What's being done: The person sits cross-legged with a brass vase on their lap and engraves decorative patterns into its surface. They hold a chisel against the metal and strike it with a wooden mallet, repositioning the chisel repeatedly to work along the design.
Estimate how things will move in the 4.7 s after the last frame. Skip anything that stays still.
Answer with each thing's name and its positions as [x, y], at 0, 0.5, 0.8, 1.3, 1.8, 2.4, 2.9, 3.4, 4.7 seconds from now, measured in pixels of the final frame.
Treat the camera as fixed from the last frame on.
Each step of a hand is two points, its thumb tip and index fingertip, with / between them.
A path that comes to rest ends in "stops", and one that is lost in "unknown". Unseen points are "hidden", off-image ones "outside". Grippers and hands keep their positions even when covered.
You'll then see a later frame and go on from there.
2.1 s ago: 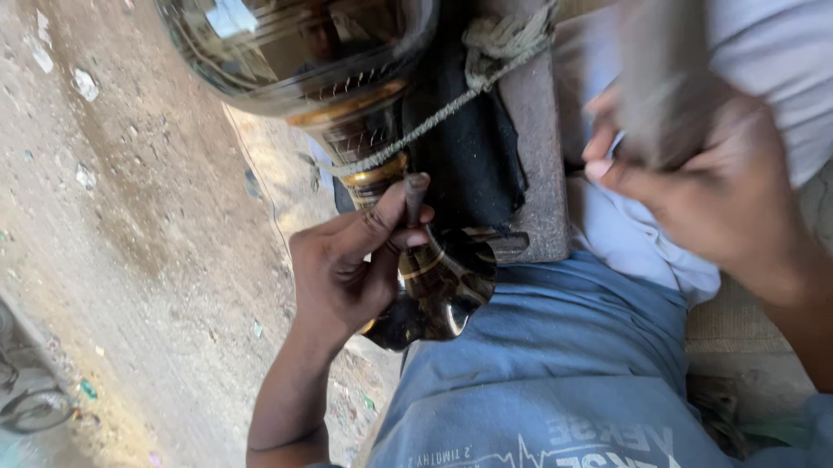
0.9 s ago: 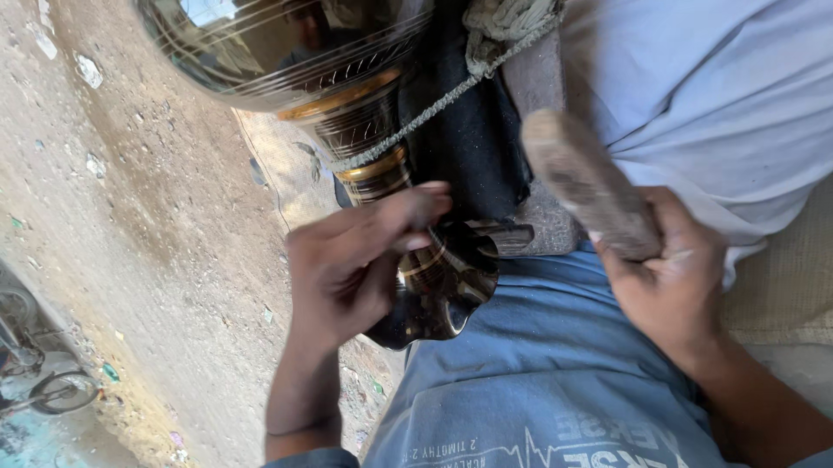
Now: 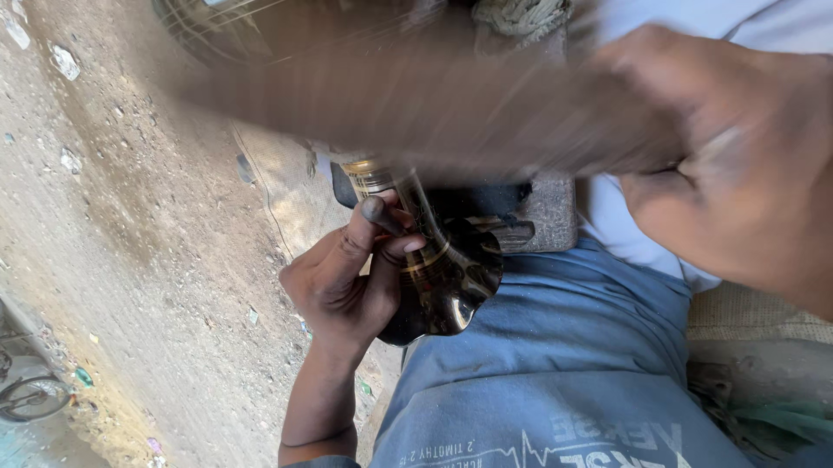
small metal chisel: [389, 222] [417, 213] [423, 196] [423, 198] [379, 202] [374, 192] [386, 182] [395, 190] [419, 176]
wooden mallet stick: [436, 110] [507, 143] [510, 93] [515, 118] [510, 135] [608, 13] outside [421, 111] [553, 83]
left hand: [415, 228]/[382, 186] [416, 221]/[409, 179] [405, 230]/[418, 165] [419, 225]/[417, 171] [392, 213]/[380, 175] [407, 220]/[359, 156] [419, 212]/[368, 149] [418, 209]/[374, 153] [417, 212]/[423, 152]
right hand: [638, 170]/[593, 109] [619, 139]/[580, 68] [616, 132]/[598, 77] [671, 158]/[641, 105] [654, 172]/[625, 126] [577, 123]/[615, 64] [581, 41]/outside [533, 76]/[461, 27] [683, 92]/[641, 38]

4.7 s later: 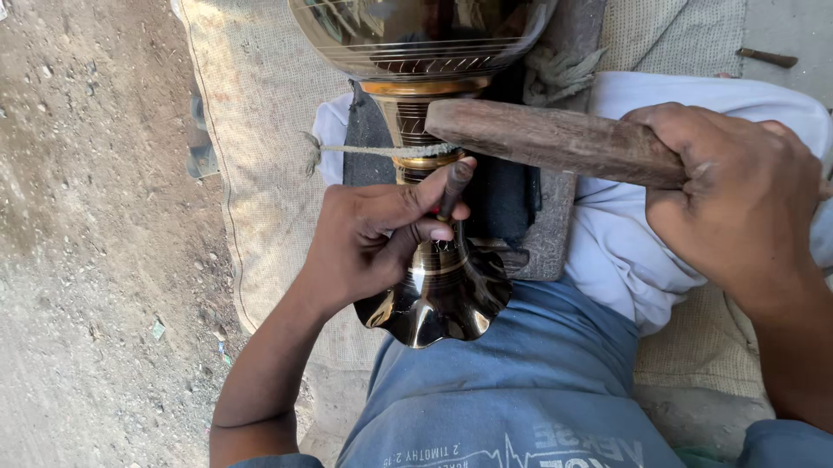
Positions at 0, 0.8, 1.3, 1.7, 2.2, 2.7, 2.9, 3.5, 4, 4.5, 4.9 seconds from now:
small metal chisel: [452, 194] [447, 198] [426, 198] [336, 177] [322, 189] [435, 163] [461, 168] [444, 164] [444, 171] [477, 181] [486, 223]
wooden mallet stick: [566, 142] [656, 98] [644, 55] [510, 202] [448, 312] [676, 148] [649, 150] [533, 137] [540, 127] [642, 161] [603, 241]
dark engraved brass vase: [424, 87] [424, 87] [424, 87] [424, 87] [418, 88] [405, 95] stops
left hand: [438, 226]/[465, 173] [434, 235]/[457, 185] [429, 232]/[432, 178] [365, 202]/[334, 155] [351, 216]/[321, 167] [433, 196]/[444, 118] [417, 192]/[483, 131] [416, 191]/[456, 133] [414, 197]/[453, 147] [421, 203]/[492, 176] [425, 215]/[498, 214]
right hand: [662, 168]/[641, 123] [609, 172]/[624, 124] [600, 158]/[584, 125] [522, 300]/[537, 237] [486, 311]/[481, 270] [568, 233]/[580, 212] [560, 225]/[595, 193] [574, 194]/[577, 161] [629, 191]/[613, 140] [563, 222]/[586, 196] [554, 260]/[575, 251]

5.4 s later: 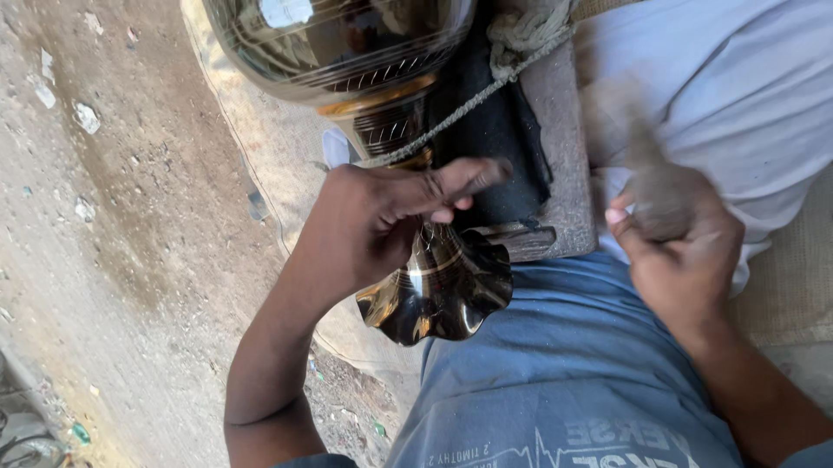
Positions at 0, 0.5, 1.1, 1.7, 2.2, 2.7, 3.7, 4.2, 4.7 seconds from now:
small metal chisel: [474, 185] [401, 188] [429, 170] [498, 213] [502, 230] [496, 232] [419, 188] [444, 184] [478, 188]
wooden mallet stick: [644, 162] [506, 119] [641, 59] [663, 205] [660, 241] [664, 232] [532, 90] [546, 103] [661, 111]
left hand: [422, 205]/[485, 172] [417, 202]/[394, 156] [421, 202]/[433, 141] [441, 235]/[491, 207] [451, 241]/[510, 214] [437, 232]/[496, 219] [407, 211]/[417, 177] [407, 221]/[437, 166] [413, 225]/[458, 207]
right hand: [614, 212]/[635, 183] [593, 125]/[580, 81] [603, 145]/[617, 70] [611, 217]/[635, 190] [599, 215]/[631, 197] [606, 226]/[629, 212] [615, 136]/[582, 81] [625, 141]/[624, 96] [601, 179]/[621, 134]

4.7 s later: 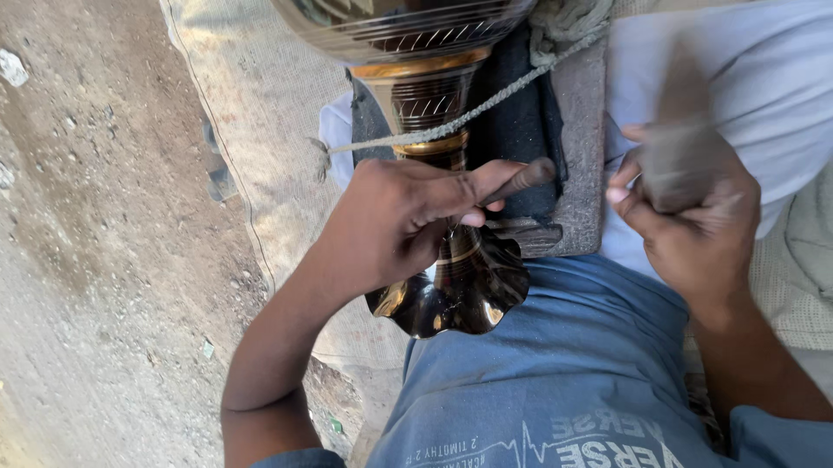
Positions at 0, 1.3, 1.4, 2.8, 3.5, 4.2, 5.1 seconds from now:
small metal chisel: [512, 186] [492, 196] [481, 189] [407, 205] [309, 195] [400, 149] [486, 146]
wooden mallet stick: [681, 130] [687, 164] [667, 151] [486, 115] [452, 297] [583, 59] [585, 103]
left hand: [436, 218]/[492, 203] [443, 217]/[498, 194] [426, 211]/[484, 170] [418, 218]/[404, 184] [342, 211]/[309, 168] [436, 177]/[393, 121] [432, 190]/[469, 181]
right hand: [614, 188]/[641, 147] [620, 211]/[646, 191] [623, 196]/[654, 180] [633, 135]/[585, 94] [520, 284]/[503, 253] [623, 140]/[643, 94] [623, 153]/[633, 110]

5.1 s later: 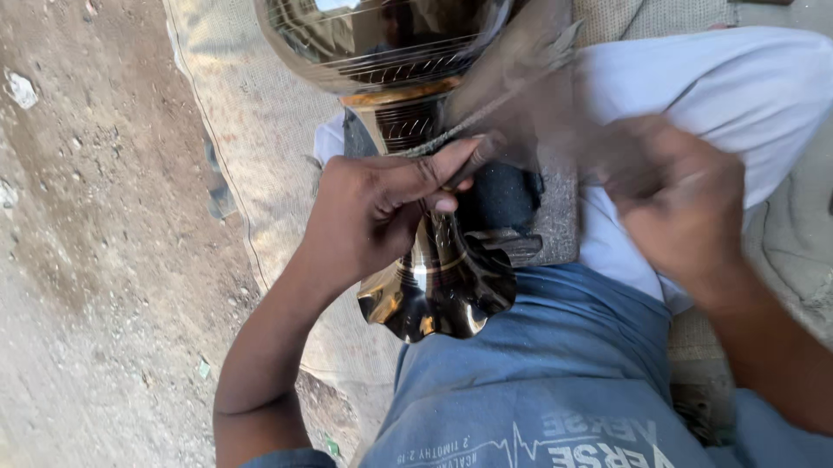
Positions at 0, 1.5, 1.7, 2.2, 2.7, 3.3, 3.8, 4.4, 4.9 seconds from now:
small metal chisel: [470, 164] [511, 213] [510, 220] [464, 173] [409, 178] [474, 176] [497, 229] [506, 254] [329, 137]
wooden mallet stick: [566, 124] [693, 181] [607, 207] [621, 165] [658, 55] [690, 88] [599, 231] [589, 257] [781, 144]
left hand: [419, 207]/[454, 197] [470, 227]/[534, 209] [468, 231]/[513, 220] [448, 196]/[485, 165] [435, 199]/[401, 150] [430, 212]/[476, 161] [431, 213]/[493, 223] [448, 241]/[514, 247] [381, 178]/[335, 111]
right hand: [604, 171]/[611, 130] [585, 213]/[612, 189] [583, 207]/[605, 198] [580, 213]/[600, 190] [616, 103]/[626, 65] [583, 166]/[597, 138] [596, 197]/[621, 193] [581, 204]/[610, 205] [641, 185]/[666, 177]

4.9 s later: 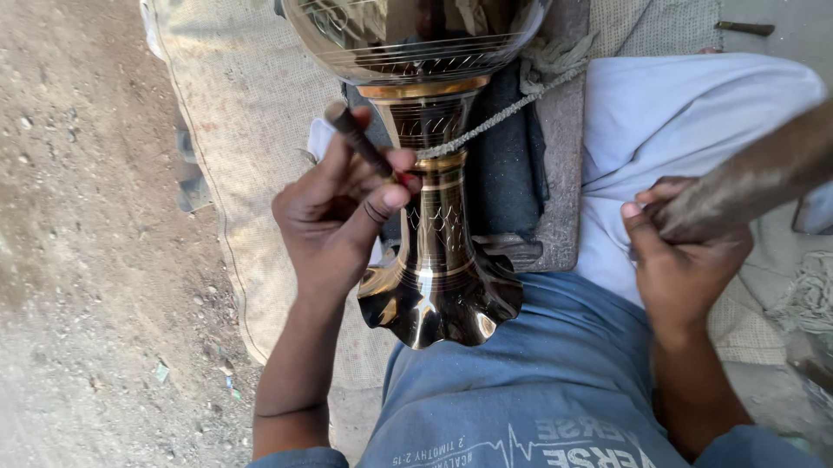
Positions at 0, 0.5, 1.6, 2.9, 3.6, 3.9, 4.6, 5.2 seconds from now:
small metal chisel: [364, 147] [399, 179] [426, 207] [433, 210] [511, 210] [484, 199] [433, 187] [454, 193]
wooden mallet stick: [755, 175] [524, 91] [533, 91] [537, 157] [580, 189] [569, 197] [720, 84] [545, 138]
left hand: [408, 187]/[375, 123] [430, 205]/[404, 152] [439, 222]/[426, 170] [442, 230]/[446, 186] [446, 225]/[539, 189] [439, 220]/[493, 199] [451, 221]/[427, 162] [445, 223]/[460, 186]
right hand: [632, 204]/[655, 198] [663, 132]/[610, 67] [631, 130]/[617, 86] [650, 190]/[626, 142] [590, 217]/[615, 187] [578, 232]/[593, 213] [617, 180]/[683, 110] [620, 161]/[618, 116]

